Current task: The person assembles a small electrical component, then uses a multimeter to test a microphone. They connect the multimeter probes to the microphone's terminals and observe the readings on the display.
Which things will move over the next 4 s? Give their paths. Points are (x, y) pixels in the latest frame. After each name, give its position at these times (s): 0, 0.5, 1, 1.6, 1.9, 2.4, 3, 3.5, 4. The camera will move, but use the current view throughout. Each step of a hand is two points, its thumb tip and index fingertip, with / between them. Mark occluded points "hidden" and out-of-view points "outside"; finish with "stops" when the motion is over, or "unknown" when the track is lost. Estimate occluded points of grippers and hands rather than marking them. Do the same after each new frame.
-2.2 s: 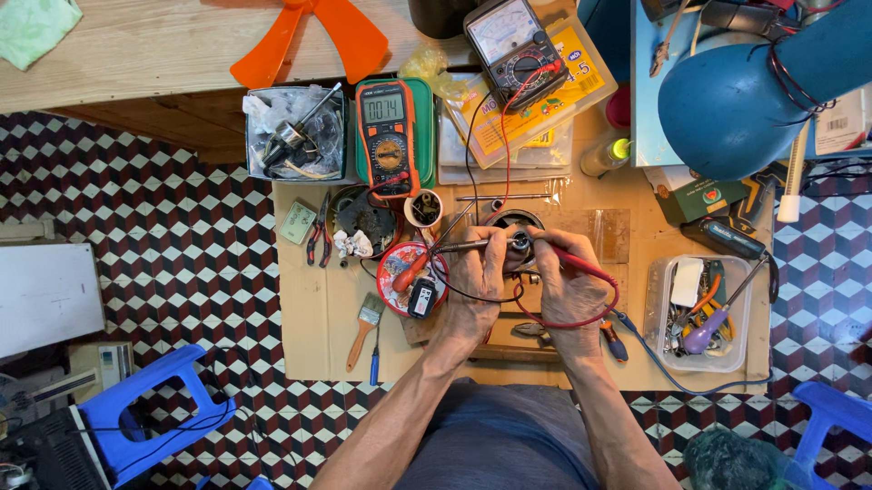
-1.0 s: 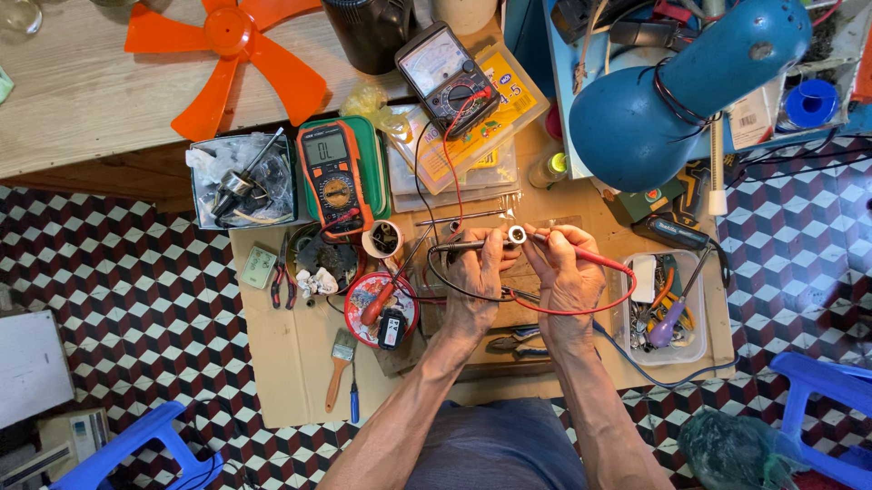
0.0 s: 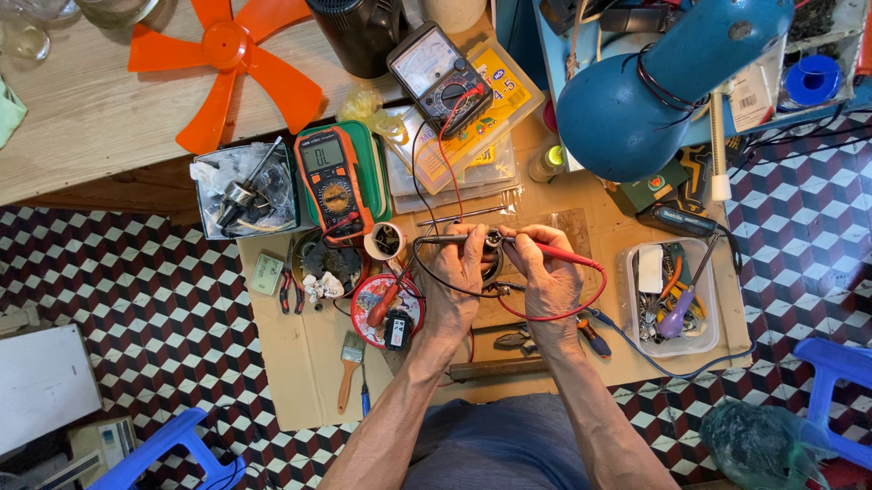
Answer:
red multimeter probe: (550, 250) (541, 250) (536, 251) (535, 251) (533, 252) (532, 253) (529, 253) stops
left hand: (480, 232)/(484, 235) (472, 234)/(475, 237) (468, 234)/(468, 237) (468, 233)/(467, 236) (468, 232)/(468, 235) (467, 234)/(469, 237) (467, 236)/(467, 236) stops
right hand: (524, 239)/(522, 234) (515, 241)/(513, 234) (511, 241)/(508, 235) (510, 241)/(507, 234) (510, 242)/(508, 235) (508, 242)/(505, 236) (505, 242)/(502, 235) stops

